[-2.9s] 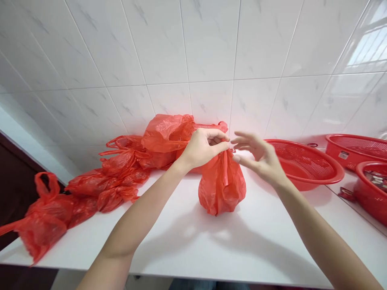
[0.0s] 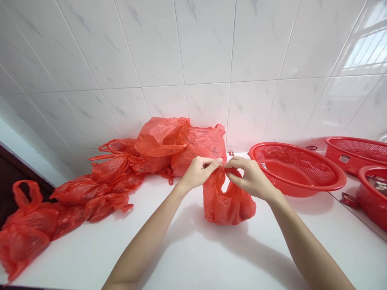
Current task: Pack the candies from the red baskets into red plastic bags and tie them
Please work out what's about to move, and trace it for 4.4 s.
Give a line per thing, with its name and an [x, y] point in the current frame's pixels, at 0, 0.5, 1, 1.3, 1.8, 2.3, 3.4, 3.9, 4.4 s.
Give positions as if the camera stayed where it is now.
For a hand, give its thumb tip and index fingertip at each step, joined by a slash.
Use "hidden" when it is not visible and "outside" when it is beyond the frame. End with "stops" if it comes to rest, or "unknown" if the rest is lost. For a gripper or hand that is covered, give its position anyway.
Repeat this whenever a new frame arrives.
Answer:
small red plastic bag of candies: [228, 203] [226, 201] [223, 199] [222, 199] [216, 184] [219, 193] [223, 202] [90, 179] [97, 190]
left hand: [226, 160]/[217, 176] [226, 166]/[224, 175] [221, 164]/[223, 169] [212, 170]/[211, 166] [205, 162]/[203, 157] [222, 167]/[222, 160] [221, 184]/[221, 186] [84, 161]/[68, 178] [114, 169]/[88, 158]
right hand: [231, 174]/[225, 178] [231, 171]/[228, 169] [229, 170]/[228, 173] [240, 184]/[241, 190] [240, 177]/[242, 182] [226, 172]/[227, 159] [245, 163]/[244, 162] [273, 151]/[270, 147] [228, 228]/[213, 193]

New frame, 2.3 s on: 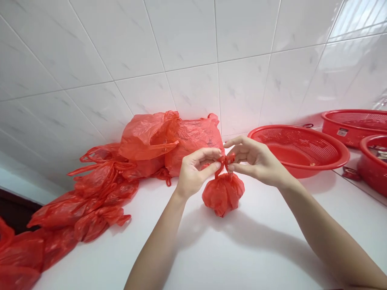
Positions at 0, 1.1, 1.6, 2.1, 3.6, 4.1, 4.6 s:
small red plastic bag of candies: [223, 193] [228, 201] [62, 202] [79, 211] [70, 253] stops
thin red plastic bag: [148, 137] [148, 137] [148, 137] [148, 137] [208, 192] [228, 215] [226, 196]
left hand: [222, 163]/[221, 154] [223, 180]/[223, 182] [51, 181]/[34, 205] [97, 182]/[61, 174] [154, 162]/[143, 196] [199, 211]/[185, 213] [207, 196]/[214, 198]
right hand: [228, 169]/[227, 153] [250, 157]/[248, 154] [282, 137]/[276, 133] [237, 226]/[215, 189] [254, 143]/[256, 112] [233, 192]/[218, 202] [241, 197]/[227, 200]

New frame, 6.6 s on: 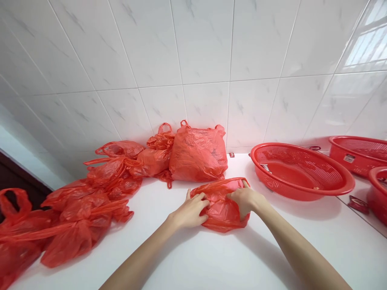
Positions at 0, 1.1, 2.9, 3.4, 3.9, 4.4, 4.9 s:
thin red plastic bag: [222, 206] [221, 207] [229, 201] [231, 201] [230, 201] [229, 200] [231, 206]
handful of wrapped candies: [265, 168] [265, 168] [262, 164] [261, 165] [262, 160] [264, 154] [220, 195]
left hand: [204, 215]/[207, 215] [204, 215]/[209, 213] [210, 210]/[213, 206] stops
right hand: [239, 223]/[231, 205] [241, 227]/[228, 205] [265, 175]/[261, 161] [265, 171]/[256, 165] unknown

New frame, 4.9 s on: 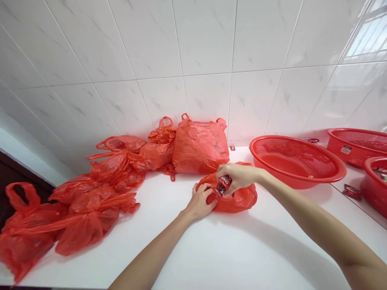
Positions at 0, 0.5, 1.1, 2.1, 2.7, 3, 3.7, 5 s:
thin red plastic bag: [233, 196] [231, 193] [232, 192] [232, 188] stops
left hand: [214, 200]/[217, 196] [214, 200]/[217, 194] [215, 191]/[219, 187] [214, 188]/[218, 186] [219, 192]/[220, 184] [219, 192]/[220, 184] [218, 192]/[220, 184] [214, 188]/[216, 184]
right hand: [226, 195]/[227, 187] [234, 191]/[227, 183] [237, 197]/[225, 185] [226, 193]/[220, 182] [224, 193]/[221, 182] [223, 195]/[220, 184] [227, 185]/[224, 181] [228, 184]/[227, 183]

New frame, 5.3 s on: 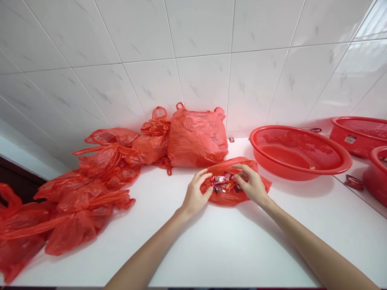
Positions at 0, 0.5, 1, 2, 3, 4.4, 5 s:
thin red plastic bag: [231, 184] [230, 184] [229, 184] [219, 200] [216, 189] [237, 186] [228, 196]
left hand: [210, 186]/[213, 175] [204, 186]/[208, 176] [194, 185]/[193, 177] [220, 143]/[219, 138] [209, 152]/[214, 139] [233, 165]/[223, 132] [234, 169]/[246, 155]
right hand: [233, 175]/[230, 168] [250, 165]/[247, 156] [263, 177]/[278, 184] [222, 175]/[218, 144] [214, 171]/[212, 171] [229, 150]/[218, 150] [230, 160]/[222, 165]

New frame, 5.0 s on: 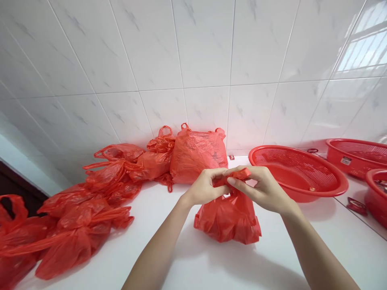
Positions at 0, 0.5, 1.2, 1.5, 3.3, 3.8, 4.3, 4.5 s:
thin red plastic bag: [228, 214] [224, 194] [206, 181] [209, 183] [113, 177] stops
crumpled red plastic bag: hidden hidden hidden hidden hidden [209, 136] [207, 134] [204, 127]
left hand: [233, 188]/[245, 175] [219, 171]/[223, 159] [193, 155]/[189, 152] [197, 151]/[195, 146] [155, 138]/[152, 132] [210, 136]/[208, 135] [203, 132]/[204, 133] [195, 118]/[198, 116]
right hand: [229, 180]/[222, 184] [232, 175]/[219, 167] [239, 180]/[229, 182] [236, 170]/[232, 176] [259, 192]/[249, 179] [242, 244]/[223, 214] [240, 225]/[226, 206] [240, 221]/[226, 201]

